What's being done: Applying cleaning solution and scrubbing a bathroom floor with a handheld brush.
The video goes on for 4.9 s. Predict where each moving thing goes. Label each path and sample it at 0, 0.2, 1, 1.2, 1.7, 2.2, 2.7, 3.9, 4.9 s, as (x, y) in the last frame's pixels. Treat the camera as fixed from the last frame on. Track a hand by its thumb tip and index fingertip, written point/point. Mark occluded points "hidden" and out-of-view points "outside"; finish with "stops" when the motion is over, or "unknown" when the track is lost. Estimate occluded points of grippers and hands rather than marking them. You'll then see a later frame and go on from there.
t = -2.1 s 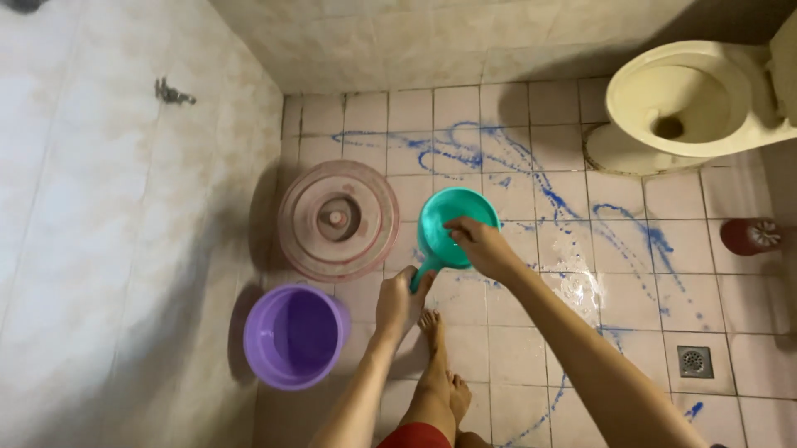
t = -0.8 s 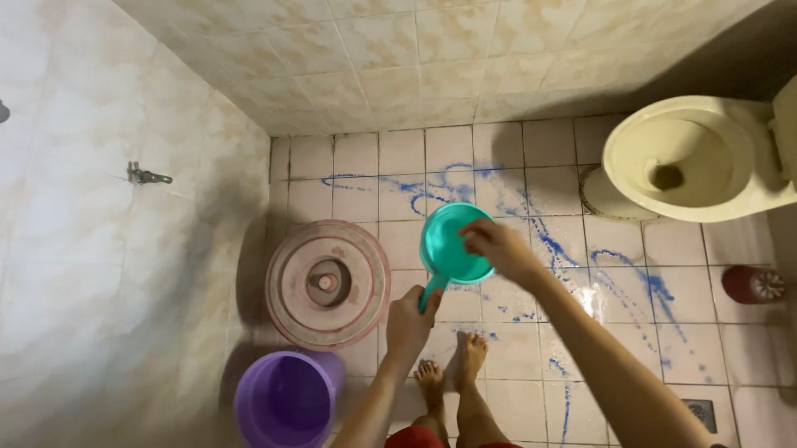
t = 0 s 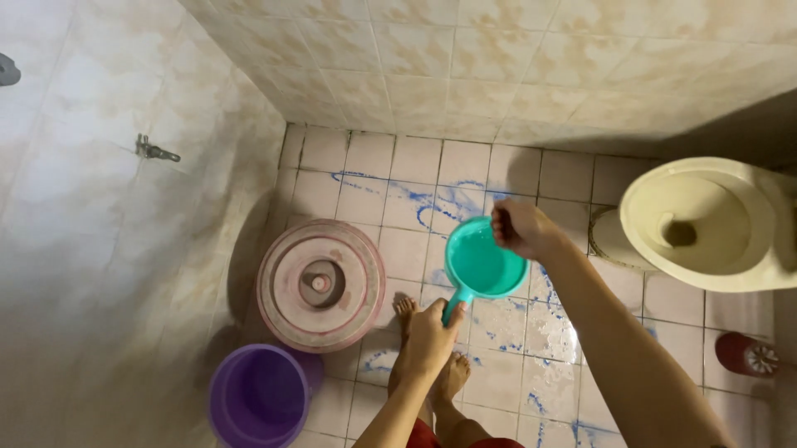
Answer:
teal plastic water dipper: (484, 259) (463, 240) (400, 189) (416, 185) (463, 205) (478, 215) (435, 198) (448, 166) (541, 226)
left hand: (466, 305)/(454, 323) (450, 283)/(441, 304) (393, 222)/(402, 247) (402, 214)/(415, 233) (432, 233)/(433, 236) (427, 234)/(431, 236) (427, 240)/(432, 240) (419, 240)/(423, 241) (468, 256)/(470, 259)
right hand: (496, 205)/(500, 219) (468, 166)/(469, 181) (436, 197)/(448, 203) (416, 218)/(412, 229) (470, 226)/(468, 234) (481, 230)/(486, 243) (447, 216)/(452, 222) (458, 182)/(459, 193) (541, 242)/(534, 250)

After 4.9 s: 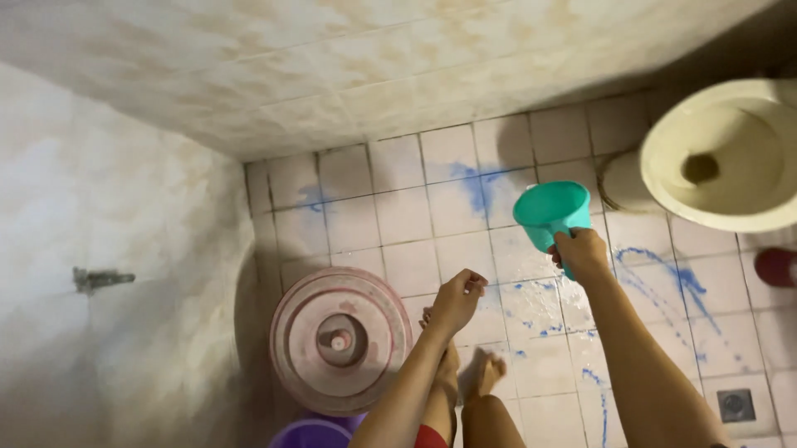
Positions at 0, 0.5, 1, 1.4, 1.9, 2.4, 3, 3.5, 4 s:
teal plastic water dipper: (553, 215) (626, 266) (666, 369) outside outside outside outside outside outside
left hand: (479, 283)/(481, 283) (530, 313)/(530, 315) (579, 376)/(579, 378) outside outside outside outside outside outside
right hand: (559, 235)/(553, 245) (633, 293)/(621, 298) (663, 393)/(650, 393) outside outside outside outside outside outside

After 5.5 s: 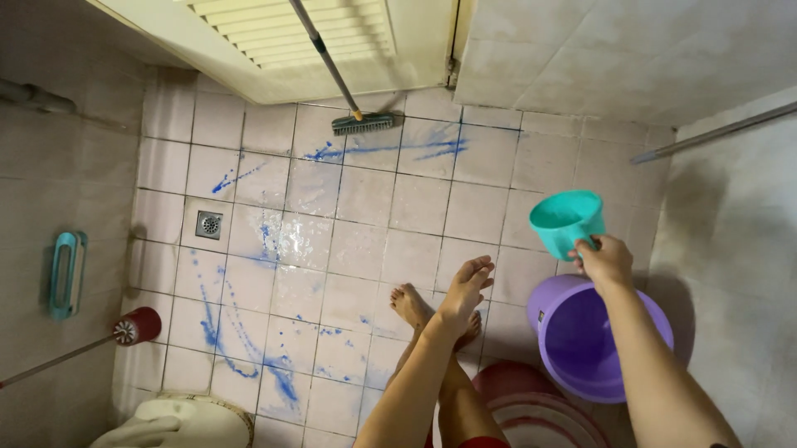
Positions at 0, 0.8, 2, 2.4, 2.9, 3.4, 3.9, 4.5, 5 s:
teal plastic water dipper: (569, 224) (532, 174) (484, 241) (531, 279) (582, 319) (628, 342) (600, 295) stops
left hand: (485, 269)/(490, 260) (467, 302)/(472, 292) (426, 342)/(434, 331) (433, 370)/(440, 358) (456, 382)/(464, 369) (496, 377)/(503, 363) (521, 352)/(528, 337) (448, 220)/(453, 205) (399, 112)/(402, 101)
right hand: (576, 240)/(575, 242) (544, 215)/(551, 204) (488, 296)/(491, 283) (532, 344)/(530, 334) (590, 373)/(592, 366) (640, 378)/(645, 368) (639, 358)/(656, 338) (522, 191)/(515, 174) (439, 62)/(423, 48)

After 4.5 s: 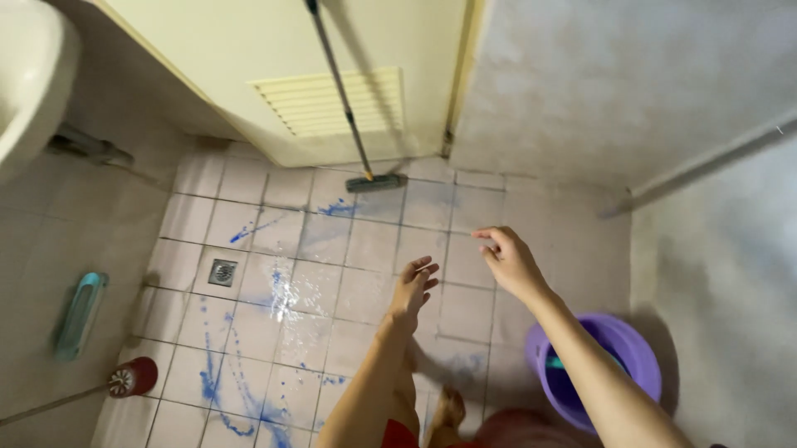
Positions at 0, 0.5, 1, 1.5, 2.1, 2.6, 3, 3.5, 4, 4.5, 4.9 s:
long-handled green floor brush: (349, 115) (349, 115) (349, 115) (369, 97) (389, 128) (352, 217) (308, 230) (310, 223) (291, 230) (257, 225) (298, 235)
left hand: (427, 272)/(431, 260) (390, 184)/(393, 175) (380, 139)/(381, 133) (383, 106)/(379, 103) (401, 136)/(400, 140) (382, 204)/(386, 214) (352, 220)/(354, 227) (345, 229)/(348, 227) (337, 237)/(331, 238) (308, 231)/(299, 231) (357, 235)/(348, 236)
right hand: (483, 247)/(478, 234) (418, 148)/(407, 138) (397, 98)/(376, 90) (381, 82)/(366, 78) (424, 104)/(428, 106) (406, 201)/(414, 203) (367, 223)/(357, 217) (350, 235)/(334, 224) (327, 233)/(320, 228) (297, 229)/(289, 225) (345, 233)/(334, 229)

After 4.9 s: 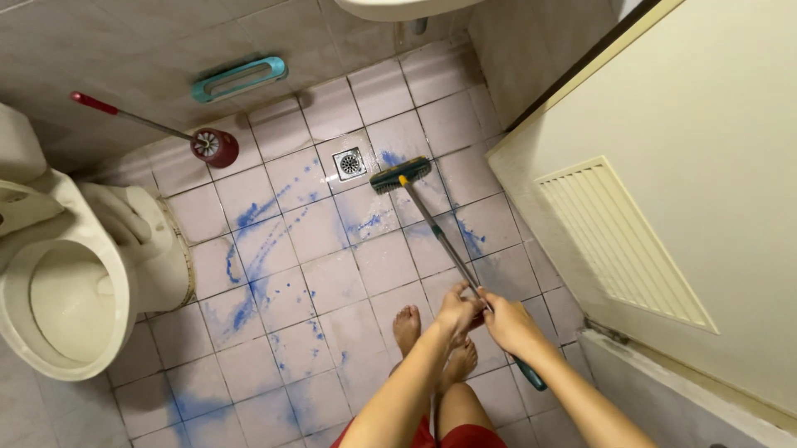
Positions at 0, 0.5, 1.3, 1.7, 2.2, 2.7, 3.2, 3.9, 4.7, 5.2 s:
long-handled green floor brush: (446, 244) (439, 213) (446, 259) (468, 293) (455, 279) (460, 290) (462, 299) (383, 282) (363, 282) (359, 286)
left hand: (482, 300)/(470, 280) (466, 261)/(454, 243) (479, 305)/(466, 287) (503, 335)/(487, 315) (489, 312)/(473, 296) (494, 321)/(477, 304) (498, 324)/(499, 324) (428, 309)/(417, 295) (408, 310)/(398, 296) (404, 315)/(394, 303)
right hand: (485, 310)/(479, 287) (467, 269)/(463, 249) (483, 319)/(476, 296) (513, 356)/(501, 327) (503, 336)/(489, 311) (512, 350)/(497, 320) (525, 356)/(506, 334) (438, 324)/(423, 304) (414, 323)/(398, 303) (410, 331)/(394, 309)

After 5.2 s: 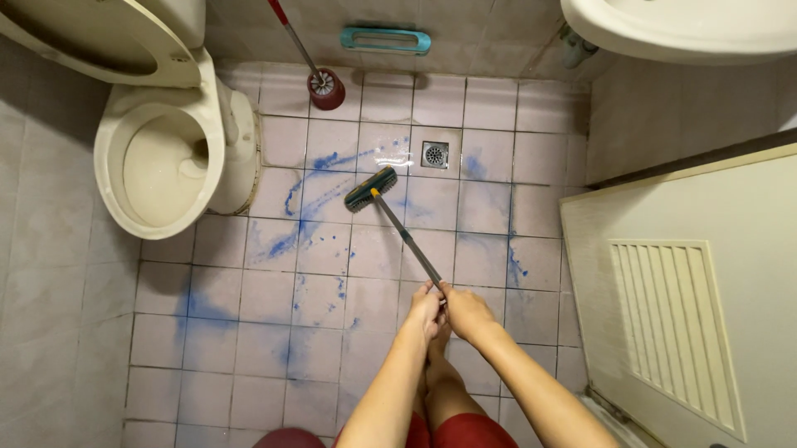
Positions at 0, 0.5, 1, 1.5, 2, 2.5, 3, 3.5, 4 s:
long-handled green floor brush: (416, 249) (421, 251) (421, 252) (412, 237) (415, 251) (364, 217) (371, 238) (354, 223) (353, 224)
left hand: (443, 293)/(434, 279) (447, 292)/(441, 278) (450, 293)/(445, 279) (442, 277)/(434, 264) (453, 294)/(439, 276) (397, 253)/(387, 242) (414, 275)/(400, 261) (397, 262)/(387, 247) (397, 260)/(386, 247)
right hand: (452, 307)/(443, 281) (457, 311)/(448, 281) (465, 305)/(452, 280) (449, 288)/(438, 268) (454, 300)/(445, 281) (400, 265)/(387, 243) (414, 280)/(400, 260) (399, 270)/(382, 247) (394, 260)/(382, 246)

